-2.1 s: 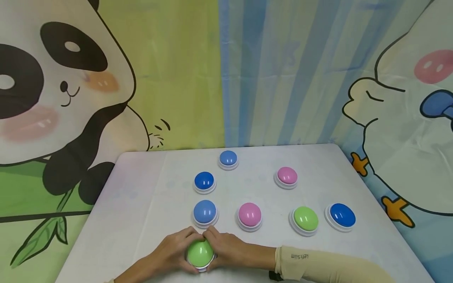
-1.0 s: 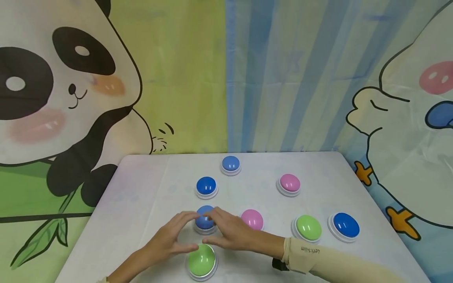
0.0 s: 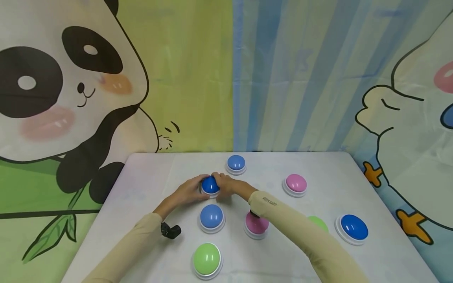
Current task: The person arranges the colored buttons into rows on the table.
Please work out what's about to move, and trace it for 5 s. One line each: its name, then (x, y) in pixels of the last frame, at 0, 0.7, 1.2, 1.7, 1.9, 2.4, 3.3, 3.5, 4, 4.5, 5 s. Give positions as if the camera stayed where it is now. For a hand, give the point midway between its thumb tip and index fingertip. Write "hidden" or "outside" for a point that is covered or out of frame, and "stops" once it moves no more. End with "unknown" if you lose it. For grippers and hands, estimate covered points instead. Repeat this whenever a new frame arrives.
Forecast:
dark blue button: (211, 186) (221, 184) (246, 182) (254, 188) (256, 194) (258, 224) (263, 253) (260, 261) stops
left hand: (208, 187) (218, 185) (243, 182) (251, 189) (253, 195) (255, 223) (264, 254) (261, 261) (260, 265) (260, 263) (245, 192)
right hand: (212, 188) (221, 185) (245, 183) (254, 191) (256, 197) (259, 228) (262, 256) (260, 263) (259, 266) (260, 265) (254, 197)

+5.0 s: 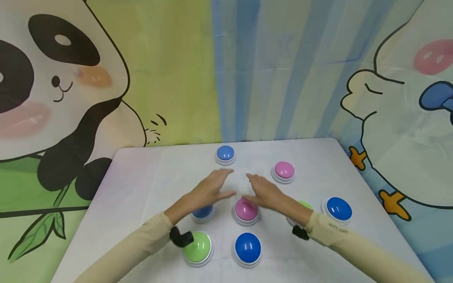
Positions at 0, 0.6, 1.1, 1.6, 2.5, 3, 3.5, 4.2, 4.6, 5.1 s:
light blue button: (226, 154) (225, 155) (225, 156) (242, 156) (250, 174) (266, 185) (294, 190) (316, 244) (319, 255) (319, 257)
left hand: (232, 182) (224, 155) (224, 157) (240, 158) (246, 175) (264, 186) (293, 192) (316, 245) (318, 257) (316, 259)
right hand: (242, 187) (224, 157) (224, 158) (239, 158) (248, 176) (264, 188) (293, 194) (311, 247) (314, 260) (314, 262)

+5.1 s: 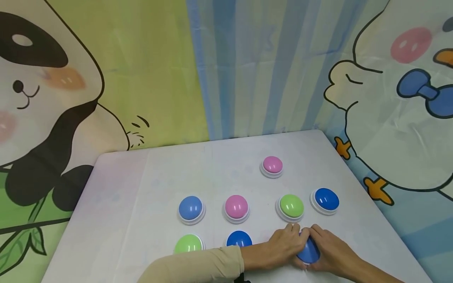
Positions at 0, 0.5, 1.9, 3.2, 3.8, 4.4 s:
pink button: (272, 166) (272, 166) (269, 166) (293, 170) (309, 204) (340, 220)
left hand: (305, 252) (306, 252) (269, 169) (290, 174) (303, 207) (334, 221)
right hand: (303, 255) (302, 254) (266, 168) (292, 172) (305, 207) (334, 221)

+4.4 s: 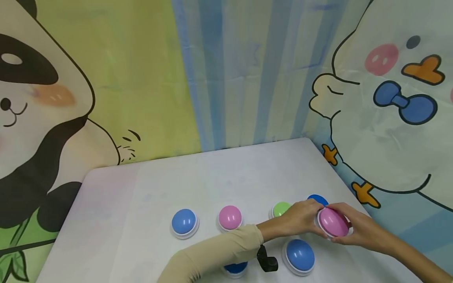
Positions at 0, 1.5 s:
pink button: (333, 223) (340, 247)
left hand: (328, 225) (334, 251)
right hand: (327, 226) (334, 248)

